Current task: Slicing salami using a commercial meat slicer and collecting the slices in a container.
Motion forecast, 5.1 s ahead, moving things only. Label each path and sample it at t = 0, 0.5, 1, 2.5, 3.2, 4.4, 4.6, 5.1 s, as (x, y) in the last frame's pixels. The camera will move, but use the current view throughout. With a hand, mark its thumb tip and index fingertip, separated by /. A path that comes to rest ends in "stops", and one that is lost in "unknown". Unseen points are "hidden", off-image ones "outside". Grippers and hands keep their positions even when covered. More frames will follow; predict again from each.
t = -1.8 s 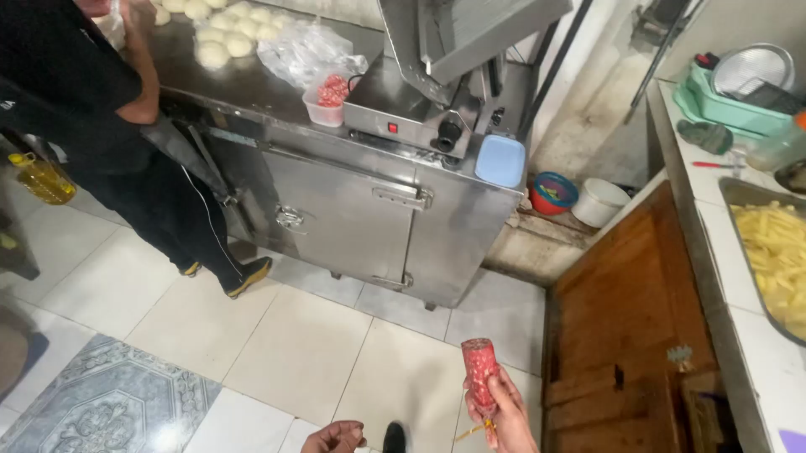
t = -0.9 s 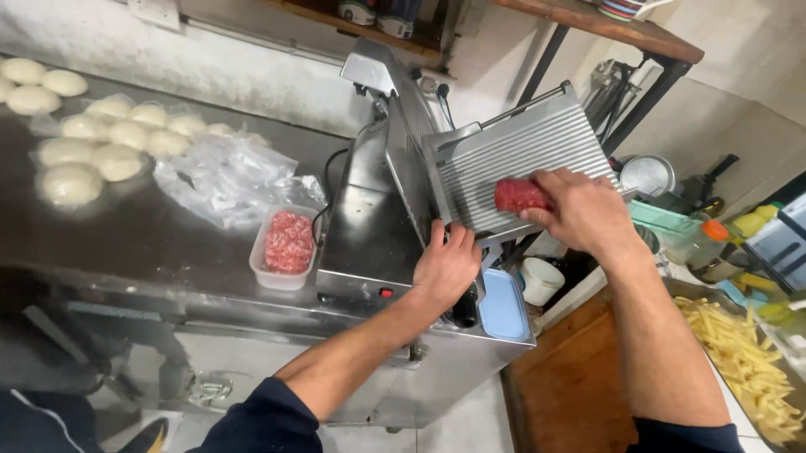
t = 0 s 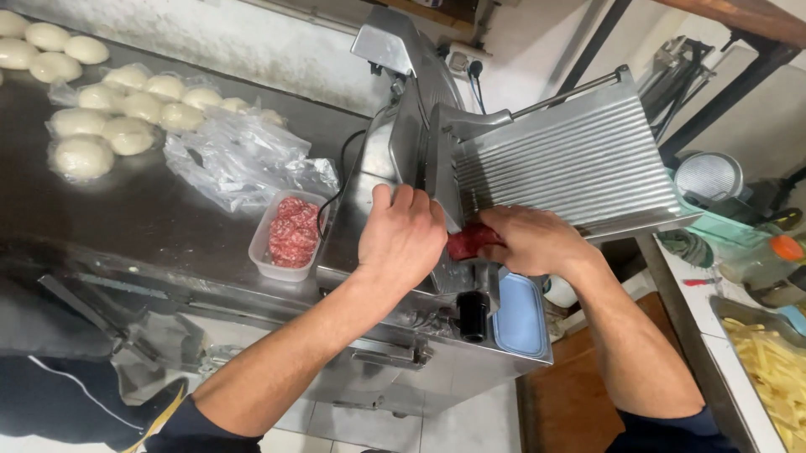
red salami log: (476, 242) (467, 251) (469, 263) (471, 267) (471, 253) (477, 162) (474, 166) (468, 208)
ribbed metal slicer carriage tray: (564, 164) (564, 164) (564, 164) (545, 192) (545, 178) (548, 101) (547, 103) (539, 136)
spiked metal slicer pusher arm: (443, 157) (433, 167) (441, 172) (453, 183) (453, 183) (444, 109) (441, 107) (431, 136)
left hand: (425, 226)/(419, 219) (429, 239)/(414, 241) (427, 241)/(416, 245) (386, 300)/(371, 272) (382, 267)/(360, 246) (350, 257)/(353, 240) stops
right hand: (488, 253)/(488, 234) (479, 274)/(479, 236) (486, 289)/(480, 227) (474, 282)/(486, 246) (483, 272)/(484, 228) (477, 187)/(487, 148) (477, 190)/(490, 149) (471, 227)/(481, 190)

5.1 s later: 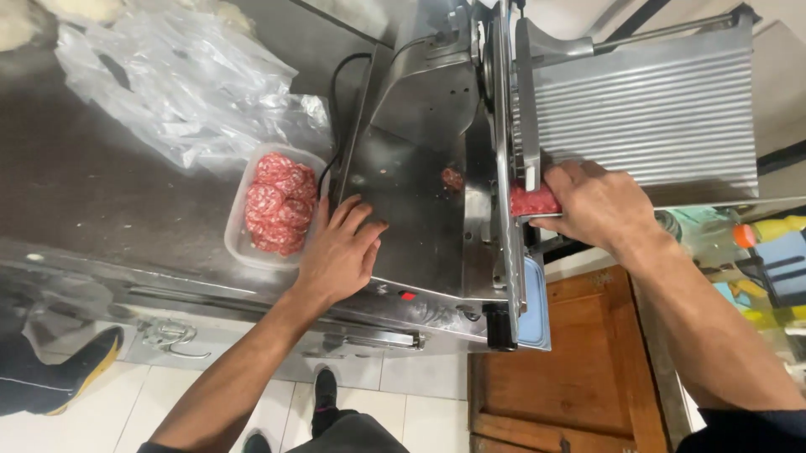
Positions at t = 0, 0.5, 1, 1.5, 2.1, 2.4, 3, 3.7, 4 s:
red salami log: (538, 200) (541, 142) (540, 160) (534, 191) (536, 142) (537, 127) (532, 200) (530, 166) (532, 148)
ribbed metal slicer carriage tray: (642, 120) (627, 71) (653, 93) (641, 120) (631, 72) (632, 58) (645, 127) (636, 91) (633, 73)
spiked metal slicer pusher arm: (526, 101) (526, 54) (535, 63) (524, 94) (523, 53) (524, 42) (523, 101) (521, 69) (521, 55)
left hand: (375, 244)/(382, 226) (375, 244)/(385, 223) (367, 237)/(375, 213) (365, 241)/(372, 221) (365, 241)/(375, 223) (361, 245)/(371, 222) (362, 240)/(369, 218) (359, 245)/(374, 228) (357, 248)/(373, 231)
right hand: (537, 224)/(561, 181) (532, 175)/(562, 135) (540, 192)/(565, 146) (530, 225)/(552, 179) (530, 173)/(556, 132) (532, 159)/(552, 114) (531, 224)/(552, 183) (528, 195)/(549, 152) (526, 179)/(551, 134)

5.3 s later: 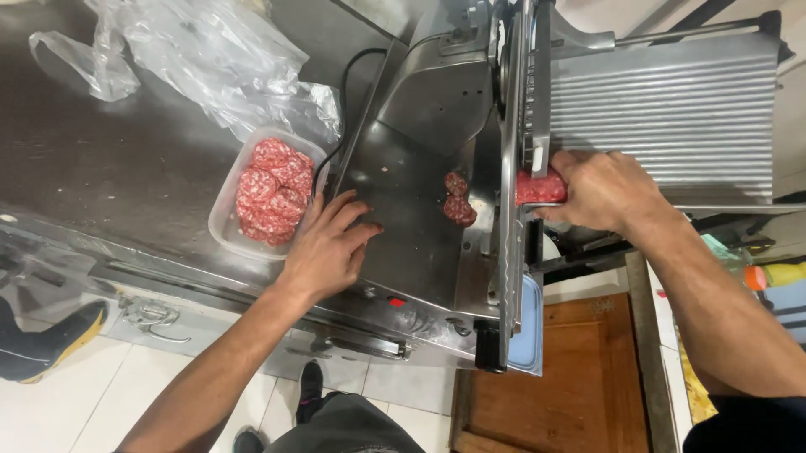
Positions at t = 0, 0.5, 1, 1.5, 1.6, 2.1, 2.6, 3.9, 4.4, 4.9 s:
red salami log: (542, 189) (544, 154) (547, 178) (538, 208) (538, 197) (541, 162) (543, 169) (540, 152) (538, 200) (537, 200)
ribbed metal slicer carriage tray: (660, 120) (655, 83) (676, 124) (670, 138) (665, 127) (652, 92) (670, 106) (656, 87) (675, 143) (669, 134)
spiked metal slicer pusher arm: (542, 88) (542, 60) (548, 78) (536, 104) (536, 93) (540, 68) (545, 71) (540, 59) (538, 101) (538, 98)
right hand: (538, 221)/(564, 174) (542, 188)/(562, 144) (547, 211)/(567, 169) (541, 242)/(563, 202) (539, 230)/(561, 194) (541, 194)/(560, 158) (545, 202)/(565, 161) (546, 187)/(562, 154) (544, 235)/(562, 195) (546, 231)/(562, 198)

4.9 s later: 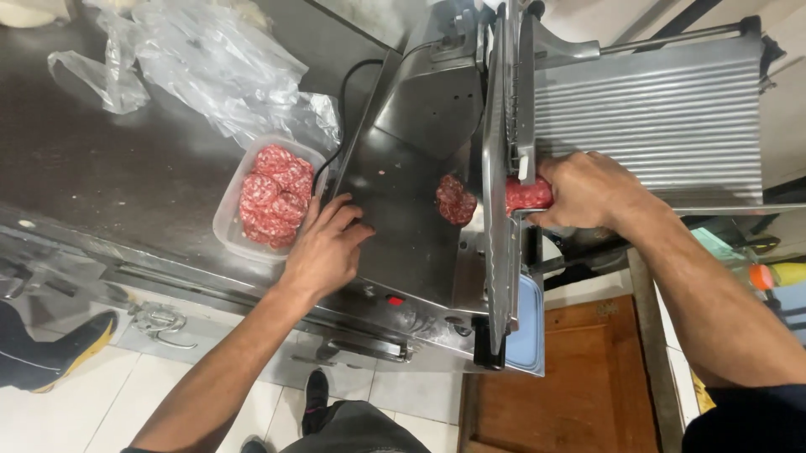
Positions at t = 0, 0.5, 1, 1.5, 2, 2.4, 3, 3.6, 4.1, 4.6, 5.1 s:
red salami log: (529, 195) (530, 159) (534, 157) (523, 215) (527, 175) (531, 154) (532, 225) (547, 271) (551, 267) stops
ribbed metal slicer carriage tray: (646, 126) (636, 89) (647, 99) (646, 149) (637, 105) (642, 89) (674, 156) (731, 205) stops
spiked metal slicer pusher arm: (526, 98) (530, 74) (538, 62) (519, 116) (525, 87) (527, 67) (517, 110) (531, 142) (534, 137) (534, 141) (524, 126)
left hand: (352, 248)/(368, 233) (351, 248)/(367, 232) (349, 242)/(363, 222) (350, 246)/(364, 234) (351, 247)/(366, 236) (350, 256)/(363, 244) (503, 286)/(500, 252) (536, 245)/(533, 238) (539, 245)/(530, 245) (538, 252)/(520, 249) (534, 239)/(510, 230)
right hand: (538, 224)/(553, 193) (540, 190)/(552, 163) (537, 190)/(551, 158) (536, 242)/(548, 215) (535, 202)/(549, 174) (540, 188)/(552, 158) (548, 252)/(560, 219) (545, 307)/(557, 271) (550, 287)/(556, 257) (560, 280)/(567, 239) (564, 301)/(584, 245)

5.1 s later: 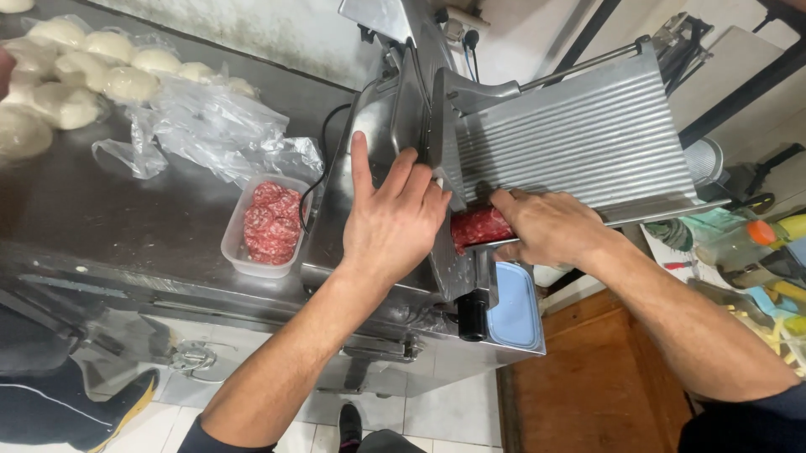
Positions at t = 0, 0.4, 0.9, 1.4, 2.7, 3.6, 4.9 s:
red salami log: (482, 226) (484, 228) (480, 228) (484, 236) (494, 236) (482, 225) (479, 146)
ribbed metal slicer carriage tray: (570, 138) (570, 138) (570, 138) (570, 138) (570, 138) (553, 133) (537, 73)
spiked metal slicer pusher arm: (445, 126) (444, 126) (441, 130) (449, 140) (470, 143) (471, 138) (464, 71)
left hand: (442, 200)/(422, 197) (440, 197)/(422, 197) (444, 202)/(426, 198) (460, 215)/(442, 218) (490, 227)/(465, 226) (338, 234)/(322, 218) (333, 249)/(334, 230)
right hand: (499, 258)/(508, 209) (488, 242)/(497, 209) (485, 240)/(492, 218) (516, 263)/(505, 222) (515, 251)/(517, 220) (504, 247)/(519, 209) (493, 178)/(506, 144)

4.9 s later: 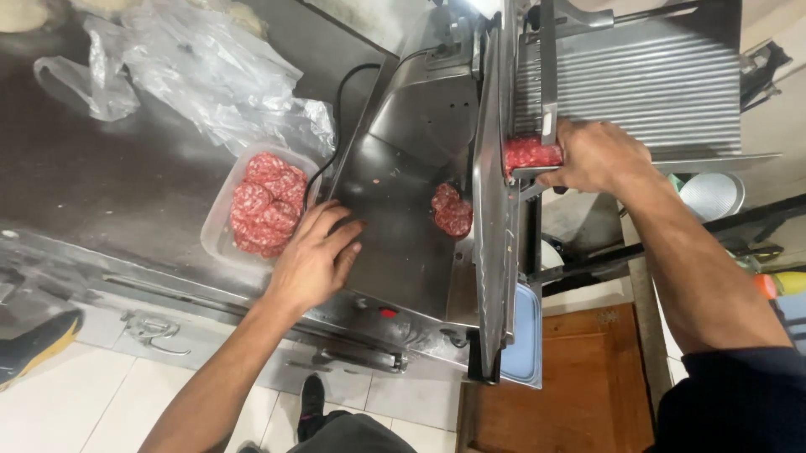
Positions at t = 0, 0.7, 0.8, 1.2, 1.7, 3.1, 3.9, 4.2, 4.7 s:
red salami log: (534, 154) (525, 220) (526, 221) (529, 184) (533, 157) (528, 180) (533, 203) (532, 241) (530, 195)
ribbed metal slicer carriage tray: (640, 88) (641, 149) (640, 146) (631, 109) (635, 89) (627, 108) (658, 145) (659, 181) (639, 123)
spiked metal slicer pusher arm: (549, 65) (533, 124) (534, 123) (538, 87) (543, 69) (532, 87) (539, 113) (538, 142) (535, 99)
right hand: (544, 194)/(564, 156) (537, 252)/(565, 222) (533, 247)/(561, 213) (535, 215)/(561, 184) (541, 191)/(555, 151) (538, 210)/(554, 167) (547, 234)/(557, 190) (544, 268)/(561, 232) (543, 223)/(553, 191)

